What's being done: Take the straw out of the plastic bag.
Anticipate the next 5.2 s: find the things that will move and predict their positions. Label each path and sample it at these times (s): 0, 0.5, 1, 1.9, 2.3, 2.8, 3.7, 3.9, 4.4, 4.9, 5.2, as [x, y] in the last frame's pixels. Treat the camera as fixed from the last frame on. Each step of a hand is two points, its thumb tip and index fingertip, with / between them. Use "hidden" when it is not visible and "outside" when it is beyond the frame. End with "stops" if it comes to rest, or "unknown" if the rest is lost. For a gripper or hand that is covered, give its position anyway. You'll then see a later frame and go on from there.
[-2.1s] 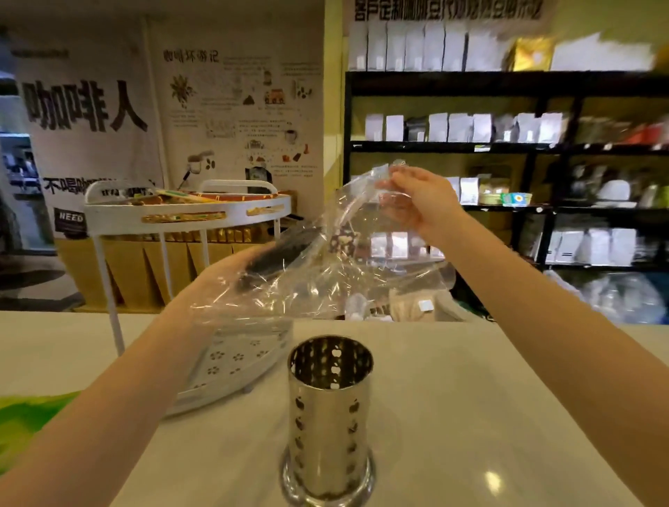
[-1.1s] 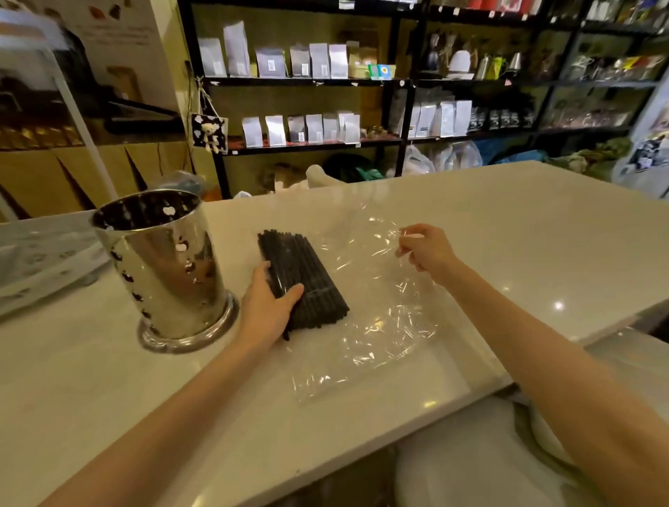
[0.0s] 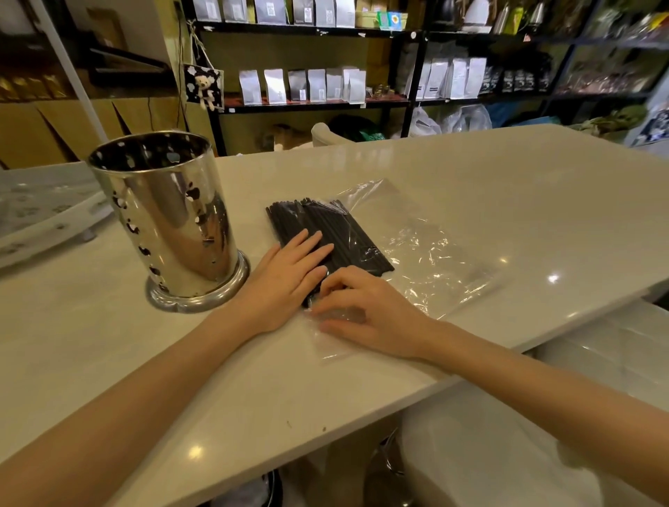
clear plastic bag: [392, 261] [396, 255] [397, 261] [423, 300] [376, 309] [385, 294] [379, 173] [375, 153] [318, 18] [236, 5] [233, 31]
bundle of black straws: [329, 243] [329, 243] [329, 243] [329, 243] [345, 248] [346, 243] [330, 195] [319, 178] [212, 40] outside outside
left hand: [324, 268]/[331, 239] [374, 274]/[376, 256] [441, 303]/[433, 297] [456, 280]/[453, 269] [348, 247]/[335, 219] [312, 223]/[318, 227] [325, 180]/[355, 198] [317, 154]/[342, 180] outside/[232, 14] outside outside/[142, 5]
right hand: [318, 323]/[312, 311] [384, 320]/[374, 321] [455, 297]/[425, 276] [503, 321]/[482, 327] [411, 234]/[419, 222] [400, 214]/[414, 212] [339, 30]/[351, 46] [336, 1]/[351, 19] outside outside outside

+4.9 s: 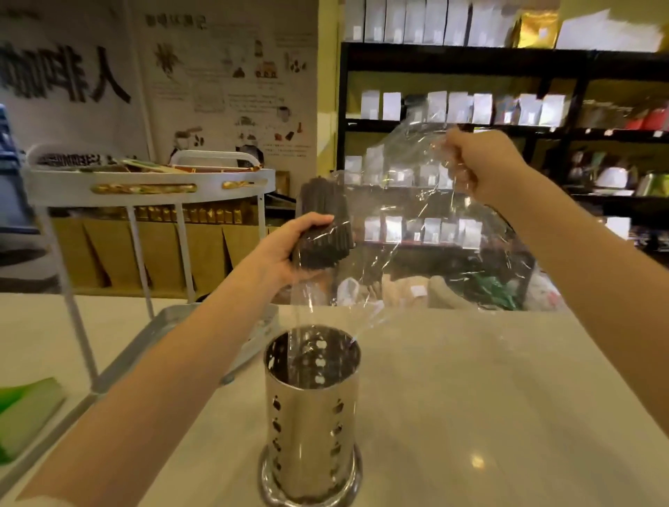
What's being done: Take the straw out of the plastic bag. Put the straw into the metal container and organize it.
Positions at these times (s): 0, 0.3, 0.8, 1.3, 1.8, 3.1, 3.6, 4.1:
clear plastic bag: [402, 235] [389, 241] [376, 227] [346, 203] [358, 201] [491, 116] [641, 211] [527, 479]
bundle of black straws: [322, 223] [319, 219] [312, 201] [296, 196] [312, 341] stops
left hand: [335, 223]/[336, 225] [328, 223]/[330, 226] [327, 216]/[323, 209] [318, 226]/[302, 197] [316, 214]/[298, 167] [348, 200]/[337, 168] [498, 276]/[474, 189] [461, 442]/[466, 424]
right hand: [449, 134]/[444, 149] [440, 142]/[431, 157] [434, 138]/[425, 149] [406, 118]/[412, 151] [428, 138]/[452, 166] [559, 82]/[555, 126] [649, 166]/[655, 196] [585, 368]/[591, 389]

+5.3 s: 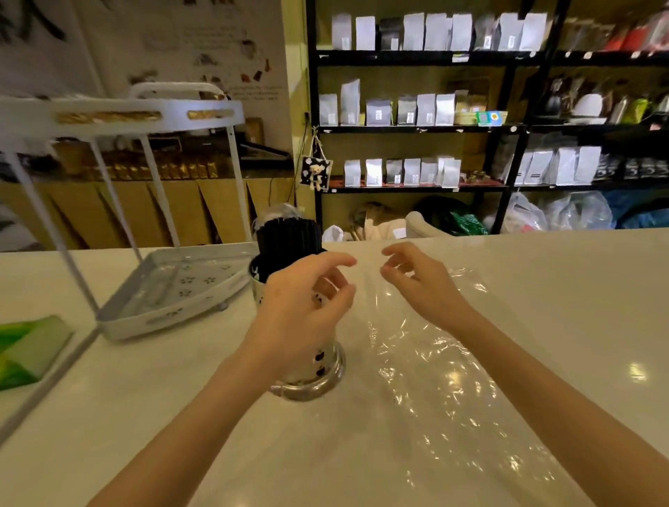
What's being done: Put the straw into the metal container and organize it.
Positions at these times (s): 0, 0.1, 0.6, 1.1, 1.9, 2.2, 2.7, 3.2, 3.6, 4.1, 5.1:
bundle of black straws: [287, 249] [287, 249] [287, 249] [291, 255] [296, 257] [298, 254] [295, 250] [294, 263] stops
single black straw: hidden hidden hidden hidden hidden [327, 247] [390, 181] [256, 182] [246, 199] hidden hidden
single black straw: hidden hidden hidden hidden hidden hidden hidden hidden hidden [339, 219] [253, 162]
left hand: [354, 283]/[364, 255] [317, 273]/[327, 243] [297, 283]/[255, 232] [290, 242]/[292, 227] [326, 280]/[327, 220] [337, 270]/[333, 214] [331, 233]/[339, 216] [189, 153]/[177, 121] [224, 166]/[215, 122] [291, 224]/[308, 243] [184, 72]/[180, 45]
right hand: [380, 263]/[379, 250] [360, 258]/[357, 244] [309, 245]/[320, 219] [289, 239]/[287, 216] [312, 263]/[300, 231] [323, 257]/[316, 239] [435, 125]/[448, 97] [345, 215]/[341, 213] [323, 254]/[315, 241] [356, 177]/[342, 168] [334, 241]/[327, 228]

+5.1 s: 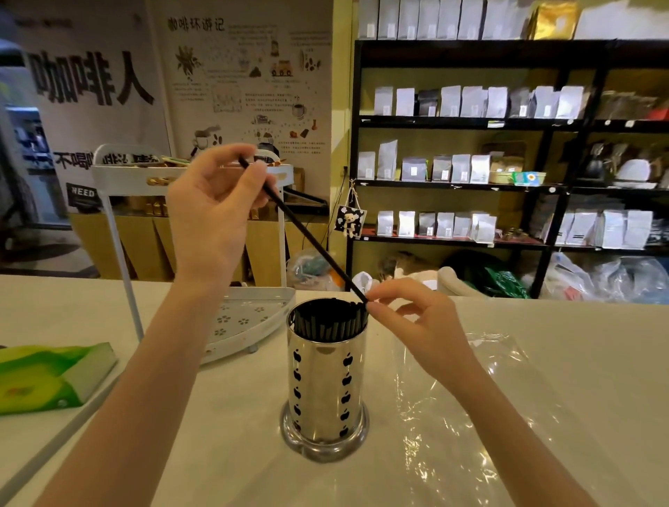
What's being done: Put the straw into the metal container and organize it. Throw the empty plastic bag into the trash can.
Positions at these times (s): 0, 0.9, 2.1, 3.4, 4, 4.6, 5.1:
clear plastic bag: [476, 423] [476, 423] [476, 423] [476, 423] [521, 449] [546, 417] [563, 286]
left hand: [260, 162]/[260, 142] [344, 287]/[346, 308] [294, 203]/[295, 175] [436, 417]/[415, 389] [435, 379]/[430, 359] [447, 315]/[442, 306] [517, 329]/[428, 271]
right hand: [369, 303]/[364, 291] [365, 287]/[359, 278] [370, 272]/[353, 288] [551, 419]/[575, 419] [593, 410]/[621, 386] [649, 366]/[647, 357] [632, 323]/[620, 317]

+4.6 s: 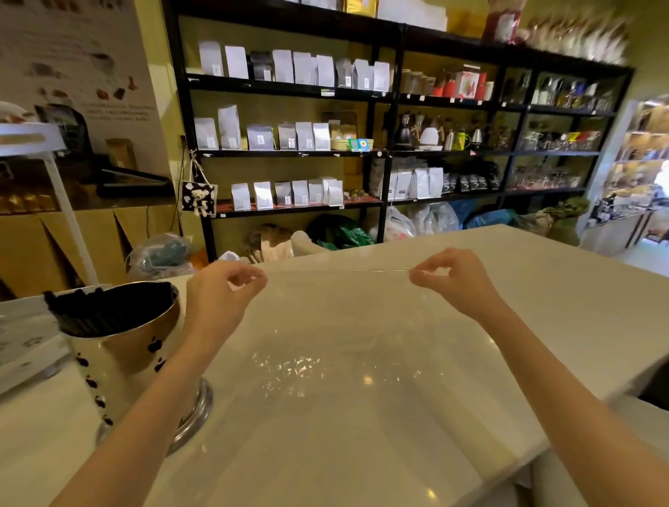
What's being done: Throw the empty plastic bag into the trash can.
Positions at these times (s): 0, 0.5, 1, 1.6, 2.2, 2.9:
clear plastic bag: [340, 335] [328, 221] [353, 301] [326, 406] hidden outside
left hand: [264, 271]/[260, 264] [314, 268]/[243, 233] [307, 293]/[279, 253] [251, 368]/[251, 356] unknown
right hand: [412, 275]/[412, 269] [391, 245]/[385, 242] [402, 273]/[399, 256] [374, 344]/[370, 329] outside outside

